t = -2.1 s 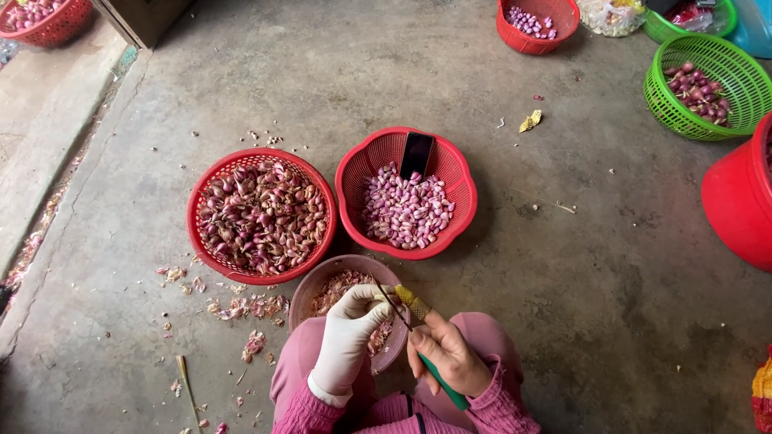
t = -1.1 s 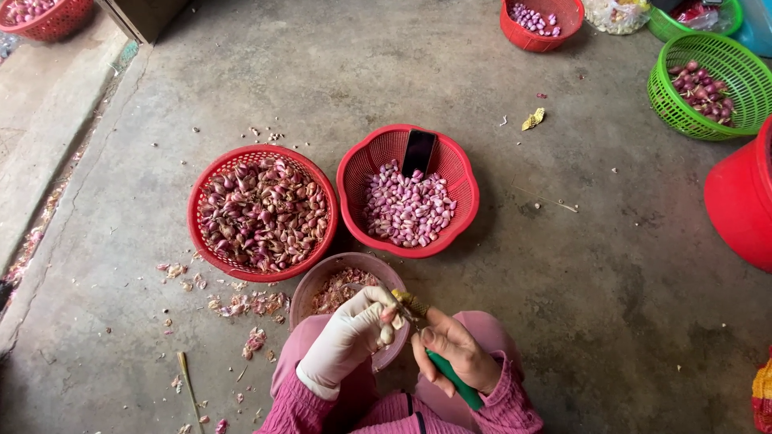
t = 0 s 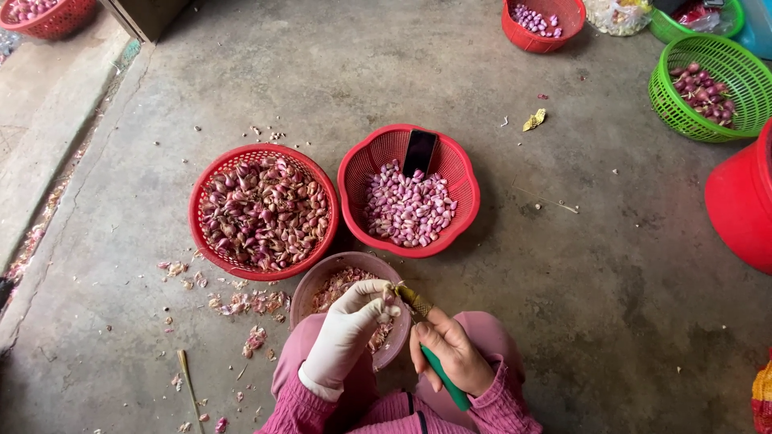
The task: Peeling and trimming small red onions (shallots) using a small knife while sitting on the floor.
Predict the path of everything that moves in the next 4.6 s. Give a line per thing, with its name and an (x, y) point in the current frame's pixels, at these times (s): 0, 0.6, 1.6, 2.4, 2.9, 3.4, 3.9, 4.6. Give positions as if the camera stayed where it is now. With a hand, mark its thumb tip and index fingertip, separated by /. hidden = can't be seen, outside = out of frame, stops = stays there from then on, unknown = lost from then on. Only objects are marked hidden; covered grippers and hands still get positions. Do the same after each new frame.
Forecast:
left hand: (380, 303)/(387, 287) (384, 311)/(388, 293) (394, 317)/(395, 305) (392, 314)/(390, 299) (392, 314)/(389, 300) (391, 314)/(389, 301) (387, 310)/(391, 293) (389, 312)/(383, 294)
right hand: (421, 328)/(400, 301) (424, 326)/(403, 310) (420, 336)/(400, 312) (428, 329)/(403, 308) (423, 333)/(400, 316) (426, 331)/(400, 311) (424, 334)/(400, 316) (417, 338)/(400, 329)

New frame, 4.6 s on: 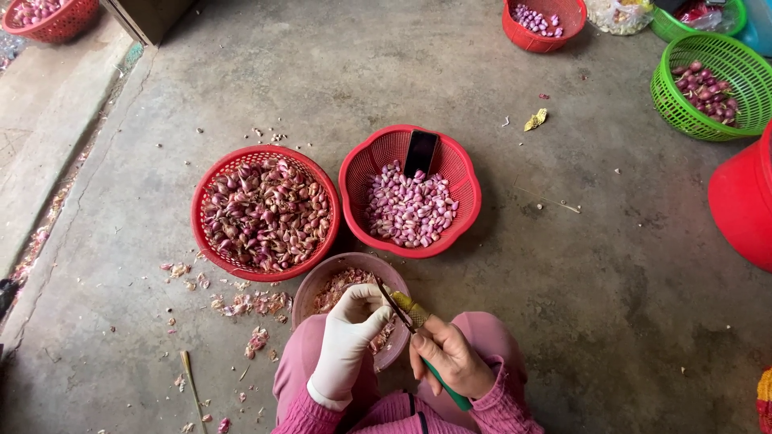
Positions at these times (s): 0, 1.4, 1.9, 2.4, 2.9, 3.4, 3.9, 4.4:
small knife with green handle: (420, 342) (436, 338) (412, 335) (412, 324) (413, 340) (420, 345) (398, 355) (402, 351)
small red shallot: (386, 305) (414, 284) hidden hidden hidden hidden hidden hidden
small red shallot: hidden hidden hidden hidden (366, 311) (386, 337) (369, 309) (366, 315)
left hand: (389, 314)/(382, 295) (362, 288)/(361, 276) (322, 212)/(325, 211) (319, 226)/(315, 221) (374, 319)/(368, 302) (384, 353)/(380, 329) (366, 322)/(363, 309) (366, 323)/(364, 309)
right hand: (417, 340)/(400, 331) (435, 322)/(420, 295) (419, 348)/(402, 317) (411, 332)/(396, 310) (408, 344)/(401, 332) (413, 337)/(403, 303) (394, 350)/(378, 330) (398, 355)/(378, 325)

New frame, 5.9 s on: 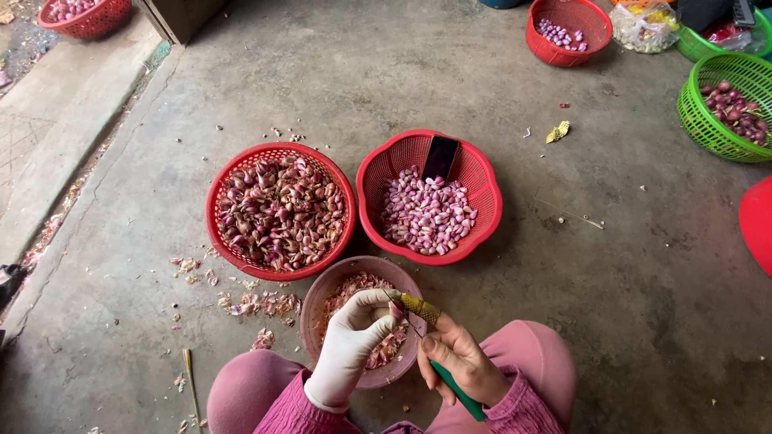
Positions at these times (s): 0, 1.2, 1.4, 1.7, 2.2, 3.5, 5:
small knife with green handle: (429, 354) (427, 346) (428, 351) (443, 344) (437, 352) (425, 346) (423, 346)
right hand: (426, 341)/(404, 311) (425, 341)/(404, 314) (424, 339)/(406, 311) (440, 324)/(427, 315) (435, 332)/(413, 306) (424, 335)/(402, 314) (420, 344)/(403, 336)

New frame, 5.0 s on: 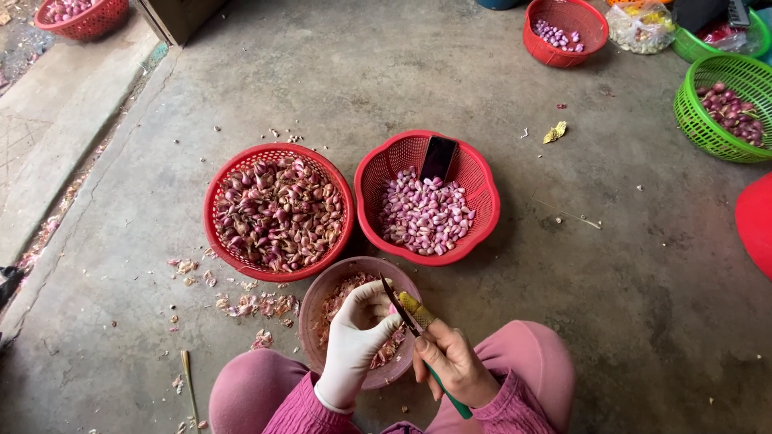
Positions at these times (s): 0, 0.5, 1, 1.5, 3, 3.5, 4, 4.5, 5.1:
small knife with green handle: (422, 346) (436, 349) (421, 347) (428, 344) (456, 328) (441, 320) (424, 309) (414, 321) (411, 341)
small red shallot: hidden hidden hidden hidden hidden hidden (385, 264) (370, 289) (363, 277)
left hand: (400, 320)/(387, 287) (396, 318)/(392, 285) (393, 318)/(393, 284) (392, 314)/(398, 295) (343, 222)/(342, 225) (338, 223)/(339, 216) (376, 275)/(378, 249) (375, 300)/(368, 280) (346, 282)/(353, 267)
right hand: (419, 344)/(403, 337) (431, 331)/(411, 320) (421, 344)/(404, 335) (427, 327)/(412, 314) (457, 329)/(439, 300) (438, 310)/(419, 282) (416, 283)/(395, 249) (408, 313)/(392, 294) (407, 320)/(398, 295)

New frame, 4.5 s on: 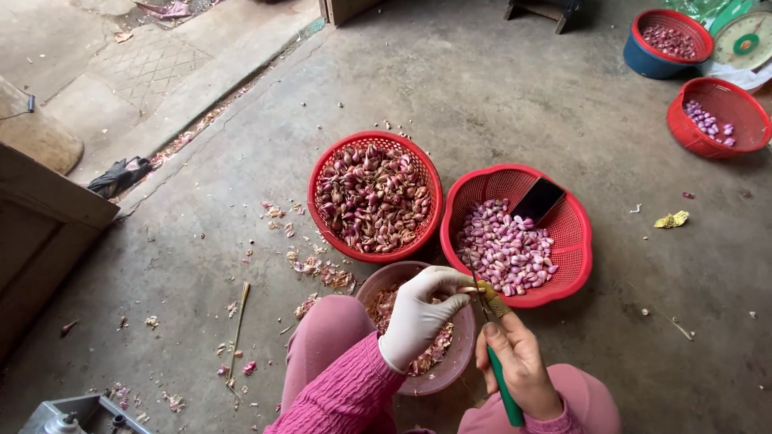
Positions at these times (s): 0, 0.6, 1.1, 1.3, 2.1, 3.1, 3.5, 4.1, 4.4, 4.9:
small knife with green handle: (491, 340) (482, 357) (494, 347) (493, 347) (496, 353) (504, 352) (499, 357) (497, 358) (498, 360) (504, 358)
small red shallot: (468, 291) (458, 279) (470, 301) (465, 304) (473, 308) (481, 319) (475, 307) (477, 313) (476, 307) (479, 312)
left hand: (468, 302)/(470, 282) (442, 276)/(450, 267) (470, 308)/(468, 294) (469, 311)/(466, 297) (475, 315)/(474, 297) (478, 324)/(477, 316) (469, 311)/(474, 299) (473, 319)/(474, 310) (475, 315)/(473, 299) (477, 320)/(475, 305)
right hand: (490, 330)/(476, 306) (485, 336)/(482, 309) (494, 341)/(477, 313) (490, 346)/(477, 330) (499, 346)/(489, 323) (503, 338)/(496, 308) (500, 344)/(483, 310) (497, 346)/(487, 309) (502, 345)/(484, 312) (506, 346)/(487, 311)

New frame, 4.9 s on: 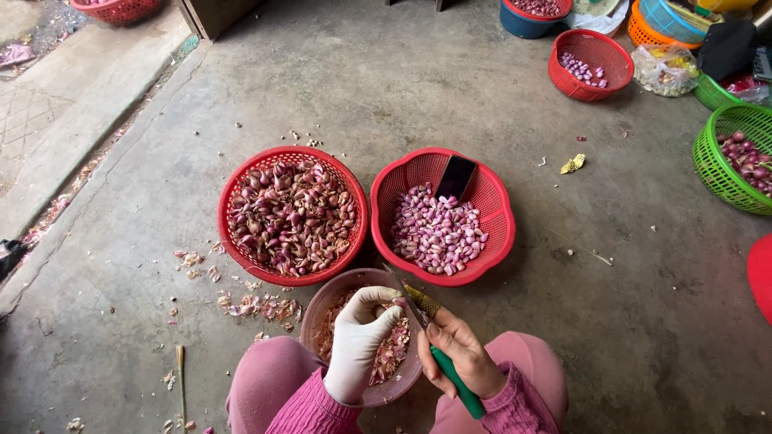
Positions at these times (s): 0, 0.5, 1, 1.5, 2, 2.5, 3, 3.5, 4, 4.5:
small knife with green handle: (431, 340) (428, 342) (424, 341) (425, 344) (427, 346) (429, 346) (430, 344) (430, 342) (431, 343) (449, 353)
small red shallot: (399, 303) (398, 300) (398, 303) (398, 300) (398, 301) (400, 301) (400, 301) (399, 299) (402, 300) (425, 300)
left hand: (399, 311)/(394, 296) (399, 311)/(394, 294) (400, 309)/(392, 300) (397, 308)/(393, 291) (396, 310)/(393, 295) (398, 310)/(395, 296) (398, 311)/(395, 299) (400, 309)/(399, 300) (398, 307)/(399, 297) (415, 304)/(413, 296)
right hand: (430, 329)/(406, 299) (428, 332)/(407, 309) (423, 334)/(404, 307) (427, 334)/(406, 303) (427, 333)/(403, 308) (429, 335)/(406, 306) (428, 332)/(407, 311) (430, 329)/(414, 329) (429, 331)/(408, 312) (447, 335)/(428, 333)

